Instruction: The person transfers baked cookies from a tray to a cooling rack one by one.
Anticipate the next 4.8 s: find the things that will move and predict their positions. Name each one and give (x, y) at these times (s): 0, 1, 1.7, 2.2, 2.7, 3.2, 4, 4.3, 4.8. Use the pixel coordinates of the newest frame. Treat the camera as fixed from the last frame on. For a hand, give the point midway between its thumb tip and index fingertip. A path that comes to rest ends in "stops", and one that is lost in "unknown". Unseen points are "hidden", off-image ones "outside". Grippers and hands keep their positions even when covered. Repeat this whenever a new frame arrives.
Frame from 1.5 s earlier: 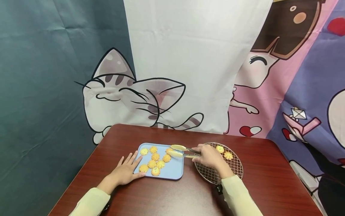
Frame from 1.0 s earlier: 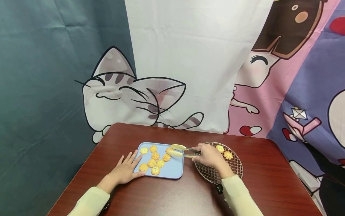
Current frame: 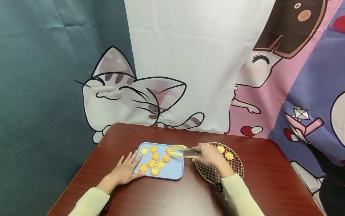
metal tongs with yellow tips: (187, 153) (186, 153) (188, 155) (195, 156) (204, 157) (213, 158) (220, 158) (221, 158) (225, 159)
golden swirl cookie: (170, 151) (171, 150) (173, 151) (180, 150) (187, 149) (195, 149) (202, 148) (204, 149) (207, 148)
right hand: (192, 155) (193, 156) (195, 158) (205, 160) (213, 162) (221, 163) (229, 163) stops

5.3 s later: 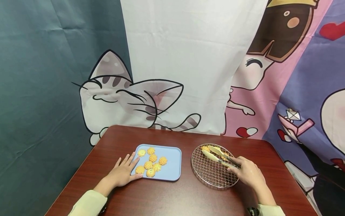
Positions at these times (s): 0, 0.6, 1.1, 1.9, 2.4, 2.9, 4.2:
metal tongs with yellow tips: (223, 160) (223, 159) (223, 159) (220, 157) (209, 158) (201, 160) (184, 161)
right hand: (229, 164) (230, 165) (230, 164) (226, 162) (216, 164) (208, 164) (191, 165)

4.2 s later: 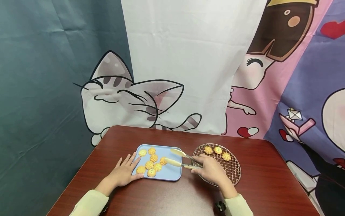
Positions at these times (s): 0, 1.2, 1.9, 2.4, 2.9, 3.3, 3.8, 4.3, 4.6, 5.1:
metal tongs with yellow tips: (185, 161) (180, 163) (180, 162) (181, 162) (186, 162) (191, 160) (200, 161) (208, 163) (213, 163) (220, 165)
golden swirl cookie: (163, 161) (163, 161) (165, 158) (165, 157) (171, 156) (175, 154) (184, 153) (191, 153) (196, 153) (203, 154)
right hand: (191, 165) (185, 166) (185, 166) (186, 166) (192, 167) (198, 166) (207, 166) (215, 167) (220, 169) (227, 170)

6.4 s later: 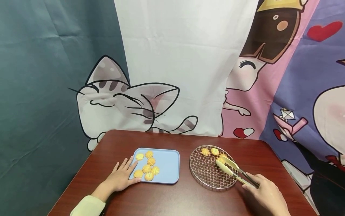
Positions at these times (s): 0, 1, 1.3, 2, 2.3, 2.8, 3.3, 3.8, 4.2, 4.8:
metal tongs with yellow tips: (238, 174) (245, 176) (246, 177) (242, 176) (235, 174) (220, 173) (213, 172) (206, 170) (200, 169) (190, 169)
golden swirl cookie: (221, 161) (228, 164) stops
right hand: (245, 182) (254, 186) (255, 186) (249, 185) (241, 183) (226, 179) (219, 178) (212, 175) (206, 175) (197, 174)

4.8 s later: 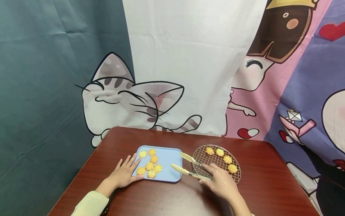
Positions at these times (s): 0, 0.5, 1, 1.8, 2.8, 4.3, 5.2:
metal tongs with yellow tips: (193, 168) (187, 170) (184, 170) (179, 171) (176, 170) (185, 167) (200, 168)
yellow star-ridged cookie: (158, 169) (158, 169) (158, 169) (158, 169) (159, 166) (168, 162) (182, 160)
right hand: (200, 174) (194, 175) (189, 175) (183, 174) (181, 173) (192, 173) (207, 175)

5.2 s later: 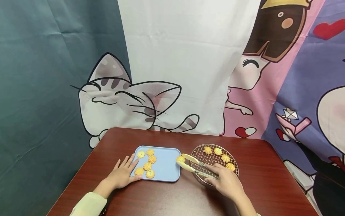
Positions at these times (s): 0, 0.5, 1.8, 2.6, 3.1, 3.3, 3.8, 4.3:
metal tongs with yellow tips: (198, 167) (207, 168) (223, 167) (228, 166) (230, 167) (230, 167) (229, 167) (227, 166)
yellow star-ridged cookie: (181, 160) (188, 158) (205, 156) (212, 156) stops
right hand: (205, 174) (213, 174) (230, 175) (235, 174) (237, 174) (237, 174) (236, 174) (234, 173)

